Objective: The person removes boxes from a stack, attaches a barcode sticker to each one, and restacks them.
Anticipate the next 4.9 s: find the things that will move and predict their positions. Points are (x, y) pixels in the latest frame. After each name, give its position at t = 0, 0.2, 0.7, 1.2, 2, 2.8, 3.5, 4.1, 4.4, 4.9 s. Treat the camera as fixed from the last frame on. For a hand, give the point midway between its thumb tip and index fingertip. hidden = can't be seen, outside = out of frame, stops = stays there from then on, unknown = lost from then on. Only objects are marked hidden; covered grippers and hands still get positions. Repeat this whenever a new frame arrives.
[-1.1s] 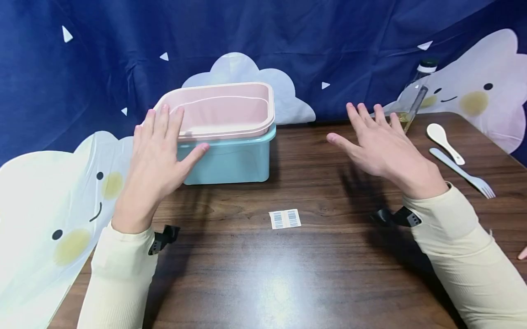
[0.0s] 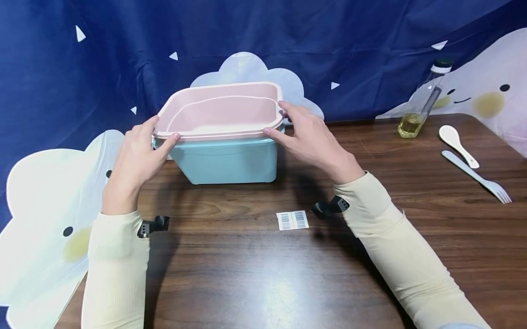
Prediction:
pink plastic tub: (221, 112) (219, 113) (219, 113) (219, 113) (219, 112) (219, 111) (219, 113) (217, 111) (216, 108) (213, 97)
left hand: (172, 124) (172, 124) (171, 124) (170, 124) (169, 122) (166, 124) (166, 124) (164, 122) (163, 120) (155, 109)

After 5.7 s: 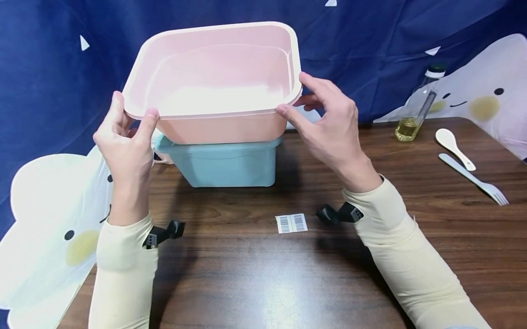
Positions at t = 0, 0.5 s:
pink plastic tub: (216, 83) (246, 68)
left hand: (142, 99) (168, 85)
right hand: (293, 93) (332, 74)

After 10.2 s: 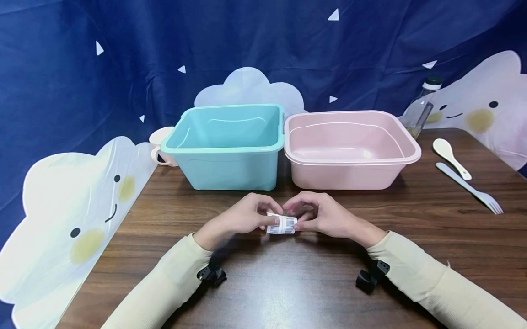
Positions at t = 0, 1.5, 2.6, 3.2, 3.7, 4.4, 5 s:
barcode sticker: (290, 225) (289, 209) (290, 214) (290, 213) (289, 212) (291, 207) (294, 206)
right hand: (295, 219) (297, 206) (290, 215) (294, 210) (295, 209) (298, 206) (300, 203)

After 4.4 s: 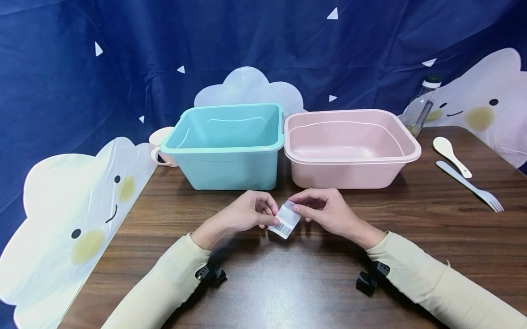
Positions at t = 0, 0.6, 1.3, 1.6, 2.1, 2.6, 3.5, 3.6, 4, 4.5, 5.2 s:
sticker backing sheet: (284, 223) (282, 225) (275, 229) (276, 233) stops
barcode sticker: (291, 207) (294, 206) (292, 206) (291, 208) (288, 211) (286, 214) (286, 217) stops
left hand: (283, 220) (280, 223) (274, 227) (275, 225) (285, 216) (289, 214) (290, 217) stops
right hand: (298, 206) (300, 202) (300, 203) (299, 205) (298, 207) (298, 210) (297, 213) stops

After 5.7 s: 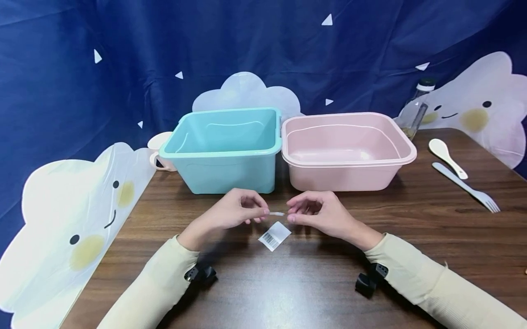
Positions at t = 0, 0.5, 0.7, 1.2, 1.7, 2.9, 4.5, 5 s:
barcode sticker: (276, 214) (245, 193) (236, 191) (223, 188) (222, 181) (220, 177) stops
left hand: (274, 212) (244, 196) (236, 195) (223, 192) (221, 185) (221, 179) stops
right hand: (295, 213) (281, 206) (269, 203) (246, 198) (244, 196) (240, 198) (240, 203) (239, 203)

